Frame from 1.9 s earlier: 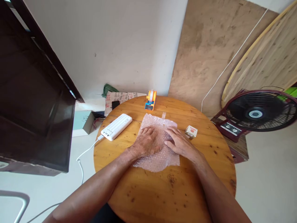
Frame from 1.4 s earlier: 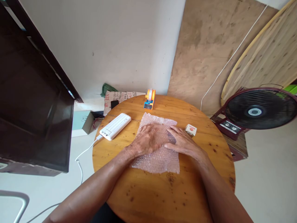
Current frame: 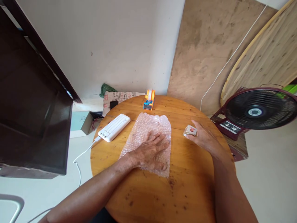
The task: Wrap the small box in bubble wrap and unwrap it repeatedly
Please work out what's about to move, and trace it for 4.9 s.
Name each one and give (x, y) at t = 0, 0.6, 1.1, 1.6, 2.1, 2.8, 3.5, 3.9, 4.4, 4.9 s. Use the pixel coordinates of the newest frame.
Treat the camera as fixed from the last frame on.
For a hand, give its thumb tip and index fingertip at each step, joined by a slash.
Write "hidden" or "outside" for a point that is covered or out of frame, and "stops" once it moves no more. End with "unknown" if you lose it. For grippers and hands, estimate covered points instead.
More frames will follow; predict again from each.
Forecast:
pink bubble wrap sheet: (149, 143) (150, 145) (158, 148) (156, 145) (156, 146) (157, 147) (155, 146) (160, 148) (155, 143) (159, 147)
small box with red logo: (190, 131) (151, 147) (167, 134) (161, 142) stops
left hand: (164, 171)/(170, 144) (169, 171)/(173, 152) (151, 143)/(155, 144) (150, 141)/(157, 142) (152, 147)/(161, 131) (155, 148)/(162, 140) (155, 150)/(162, 142) (153, 159)/(164, 138) (149, 174)/(157, 166) (154, 168)/(159, 168)
right hand: (188, 133)/(190, 120) (156, 149)/(151, 138) (168, 134)/(165, 130) (165, 149)/(163, 142) (165, 151)/(162, 141) (166, 150)/(159, 140) (166, 151)/(162, 145) (165, 151)/(161, 142) (166, 151)/(164, 145) (165, 150)/(163, 144)

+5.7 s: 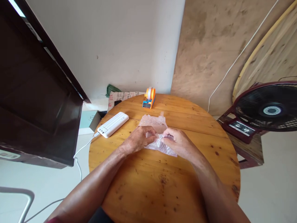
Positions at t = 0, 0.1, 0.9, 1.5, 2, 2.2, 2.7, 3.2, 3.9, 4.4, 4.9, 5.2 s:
pink bubble wrap sheet: (156, 136) (156, 136) (154, 139) (154, 140) (153, 140) (153, 141) (151, 138) (151, 138) (158, 136) (162, 141) stops
left hand: (156, 137)/(155, 138) (157, 138)/(155, 139) (157, 141)/(156, 142) (156, 141)/(155, 143) (157, 141)/(156, 138) (156, 141)/(156, 138) (144, 129)/(146, 130) (142, 142)/(135, 133) (156, 143)/(153, 142) (152, 148)/(157, 146) (152, 150)/(158, 145) (151, 150)/(157, 150)
right hand: (163, 139)/(163, 140) (164, 139)/(164, 142) (161, 141)/(158, 139) (160, 140)/(160, 143) (160, 139)/(158, 140) (156, 141)/(157, 144) (154, 143)/(154, 145) (155, 143)/(155, 146) (157, 142)/(155, 145) (166, 142)/(160, 139) (166, 135)/(163, 137) (166, 150)/(164, 144)

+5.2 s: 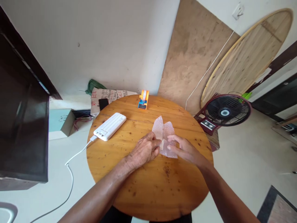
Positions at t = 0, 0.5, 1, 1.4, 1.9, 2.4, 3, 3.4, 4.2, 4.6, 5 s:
pink bubble wrap sheet: (165, 139) (164, 137) (163, 138) (162, 137) (159, 136) (160, 135) (159, 136) (158, 135) (159, 135) stops
left hand: (157, 147)/(160, 147) (157, 147)/(160, 147) (157, 148)/(162, 147) (157, 148)/(162, 147) (157, 148)/(161, 147) (158, 151)/(166, 145) (157, 147)/(160, 146) (154, 147)/(159, 141) (158, 142)/(159, 144) stops
right hand: (170, 146)/(166, 141) (170, 147)/(174, 139) (170, 147)/(174, 138) (165, 141)/(167, 135) (163, 138)/(166, 132) (165, 137)/(166, 133) (165, 138)/(163, 135) (162, 147)/(161, 134) (166, 156)/(161, 140) (169, 157)/(164, 139) (171, 130)/(165, 126)

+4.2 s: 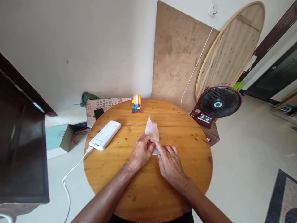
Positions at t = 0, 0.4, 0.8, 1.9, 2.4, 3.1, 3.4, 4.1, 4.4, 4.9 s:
pink bubble wrap sheet: (153, 136) (154, 135) (154, 135) (156, 138) (155, 140) (154, 137) (154, 136) (154, 135) (156, 138) (155, 148)
left hand: (153, 144)/(154, 145) (154, 144)/(155, 145) (151, 146)/(155, 145) (152, 146)/(154, 142) (152, 146)/(158, 138) (152, 146)/(158, 140) (152, 145)/(158, 140) (153, 145)/(158, 141) (152, 144)/(153, 138) (151, 147)/(153, 138)
right hand: (162, 156)/(155, 141) (165, 157)/(157, 140) (165, 129)/(159, 126) (158, 121)/(156, 121) (151, 127)/(149, 124) (153, 125)/(155, 125) (153, 125)/(156, 125) (154, 124)/(158, 124) (157, 131)/(160, 132) (159, 147)/(159, 150)

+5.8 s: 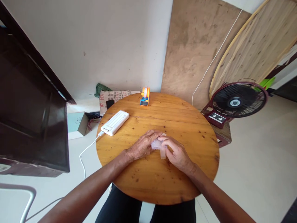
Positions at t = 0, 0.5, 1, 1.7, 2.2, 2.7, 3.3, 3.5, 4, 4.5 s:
pink bubble wrap sheet: (158, 145) (159, 133) (159, 132) (161, 134) (159, 134) (157, 136) (156, 131) (157, 131) (157, 134) (156, 134)
left hand: (156, 147)/(164, 133) (161, 128)/(161, 131) (164, 134)/(166, 129) (164, 136)/(166, 129) (164, 134)/(163, 129) (160, 126)/(162, 126) (157, 122)/(159, 123) (158, 122)/(160, 122) (157, 124)/(156, 121) (158, 127)/(157, 123)
right hand: (166, 147)/(162, 147) (161, 133)/(162, 126) (162, 130)/(162, 123) (168, 127)/(167, 121) (166, 130)/(163, 131) (165, 132)/(159, 131) (163, 137)/(159, 131) (162, 137)/(164, 121) (159, 138)/(160, 124) (161, 137)/(158, 131)

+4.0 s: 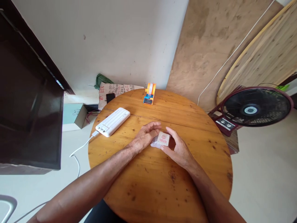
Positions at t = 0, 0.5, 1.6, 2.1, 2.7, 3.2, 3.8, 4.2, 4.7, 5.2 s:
left hand: (163, 130)/(162, 125) (164, 133)/(163, 127) (160, 131)/(160, 126) (163, 135)/(161, 128) (158, 129)/(158, 124) (150, 124)/(151, 121) (144, 123)/(146, 119) stops
right hand: (163, 146)/(166, 128) (166, 145)/(163, 137) (175, 138)/(172, 135) (168, 142)/(167, 137) (181, 133)/(176, 132) (182, 130)/(176, 130) (183, 131)/(176, 131) (184, 132)/(177, 132) (183, 131)/(177, 132) (181, 132)/(175, 132)

